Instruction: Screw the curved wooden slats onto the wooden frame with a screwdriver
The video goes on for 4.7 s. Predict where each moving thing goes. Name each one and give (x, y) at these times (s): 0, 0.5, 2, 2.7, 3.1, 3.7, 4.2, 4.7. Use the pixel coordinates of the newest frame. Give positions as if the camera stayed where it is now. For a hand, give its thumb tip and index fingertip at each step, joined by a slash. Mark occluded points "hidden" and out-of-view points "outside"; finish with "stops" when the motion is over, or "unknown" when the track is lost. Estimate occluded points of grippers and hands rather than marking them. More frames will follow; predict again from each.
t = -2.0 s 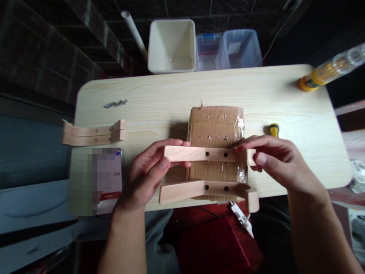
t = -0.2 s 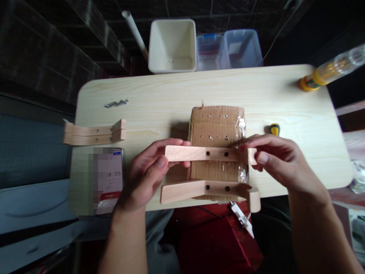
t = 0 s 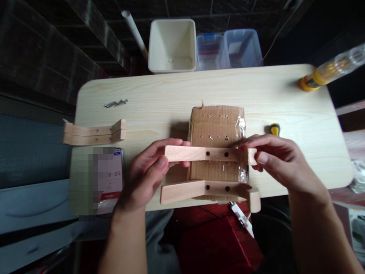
curved wooden slat: (210, 155) (211, 154) (212, 159) (212, 157) (211, 158) (211, 166) (211, 166) (211, 156)
left hand: (166, 157)/(181, 145) (165, 156)/(179, 143) (166, 161)/(180, 148) (165, 159)/(179, 146) (168, 160)/(180, 147) (170, 172)/(179, 159) (170, 175)/(179, 160) (167, 160)/(176, 147)
right hand: (252, 158)/(246, 147) (254, 156)/(249, 145) (256, 162)/(250, 155) (257, 156)/(249, 150) (255, 158)/(249, 152) (255, 172)/(249, 165) (254, 173)/(248, 164) (252, 157)/(248, 150)

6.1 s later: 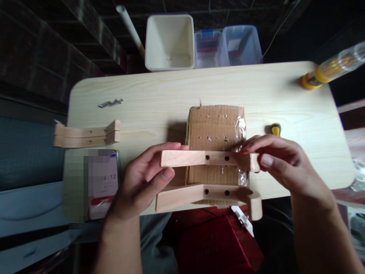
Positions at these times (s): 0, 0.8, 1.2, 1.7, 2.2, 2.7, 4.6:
left hand: (171, 167)/(178, 145) (148, 148)/(182, 138) (150, 144)/(182, 141) (152, 146)/(182, 139) (153, 147)/(183, 140) (156, 148)/(183, 143) (151, 150)/(179, 143)
right hand: (257, 158)/(248, 151) (256, 152)/(247, 151) (254, 152)/(246, 151) (256, 152)/(247, 152) (256, 151)/(247, 151) (258, 152)/(248, 153) (261, 151)/(250, 151)

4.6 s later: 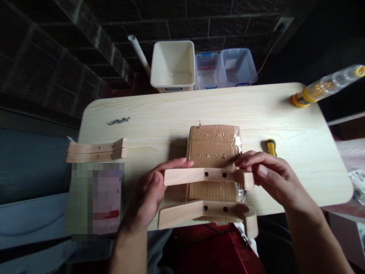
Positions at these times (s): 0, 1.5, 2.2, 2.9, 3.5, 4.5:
small metal screw: hidden hidden (131, 119) (147, 134) (165, 144) (159, 148)
left hand: (156, 170)/(181, 160) (127, 120)/(124, 113) (129, 124)/(130, 119) (146, 136)/(145, 132) (164, 144)/(163, 141) (154, 145)/(151, 140)
right hand: (256, 169)/(246, 169) (271, 135)/(263, 137) (259, 130)/(253, 132) (248, 134)/(244, 134) (259, 129)/(253, 132) (255, 141)/(272, 151)

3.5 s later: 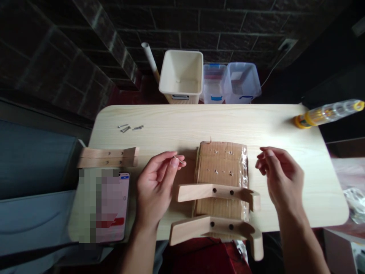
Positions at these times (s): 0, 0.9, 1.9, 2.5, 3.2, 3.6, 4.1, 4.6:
stubby yellow and black screwdriver: hidden (269, 169) (283, 165) (289, 165) (283, 164) (283, 163) (284, 165) (284, 167)
small metal screw: (179, 158) (174, 161) (225, 191) (235, 193) hidden hidden hidden hidden
left hand: (179, 159)/(176, 155) (169, 160)/(166, 154) (224, 195)/(231, 194) (231, 200)/(238, 200) (232, 198)/(242, 200) (239, 196)/(243, 200) (238, 196)/(242, 199) (237, 194)/(245, 196)
right hand: (266, 150)/(259, 151) (260, 159)/(275, 170) (284, 147)/(277, 168) (303, 148)/(280, 168) (276, 157)/(277, 177) (276, 157)/(275, 177) (277, 161)/(278, 180) (276, 165)/(277, 182)

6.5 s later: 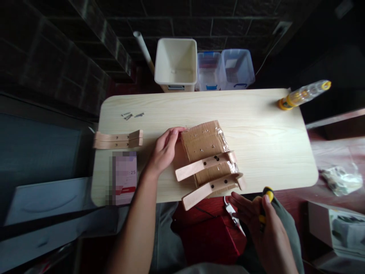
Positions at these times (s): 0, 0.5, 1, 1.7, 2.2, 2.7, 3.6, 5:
curved wooden slat: (206, 163) (209, 174) stops
curved wooden slat: (213, 186) (233, 175) (232, 169) (232, 171) stops
taped cardboard box: (209, 155) (201, 162) (203, 161) (206, 160) (209, 160) (209, 159) (209, 161) (206, 162)
stubby yellow and black screwdriver: hidden (265, 163) (267, 126) (257, 131) (250, 137) (248, 141) (249, 143) hidden
small metal screw: (216, 158) (206, 158) (206, 158) (206, 158) (206, 158) (206, 158) (207, 159) (202, 154)
left hand: (180, 129)/(186, 133) (167, 169)/(169, 172) (193, 166)/(189, 156) (198, 161)/(201, 158) (204, 163)/(199, 162) (206, 163)/(205, 158) (207, 160)/(208, 154) (202, 156)/(206, 151)

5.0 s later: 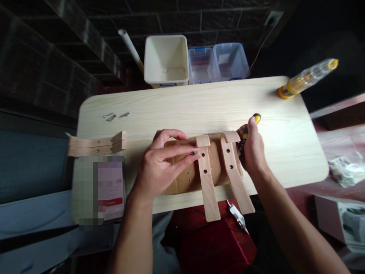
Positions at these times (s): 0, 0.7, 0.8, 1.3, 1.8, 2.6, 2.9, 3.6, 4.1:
small metal screw: (195, 154) (200, 165) (200, 165) (201, 167) (202, 166) (197, 160) (194, 159) (205, 164) (207, 162)
left hand: (196, 156)/(200, 150) (198, 160)/(204, 159) (198, 161)/(203, 159) (199, 161)/(203, 160) (199, 159)/(204, 159) (200, 160)/(201, 157) (196, 160)/(198, 156) (200, 163)/(205, 162) (200, 162)/(206, 161)

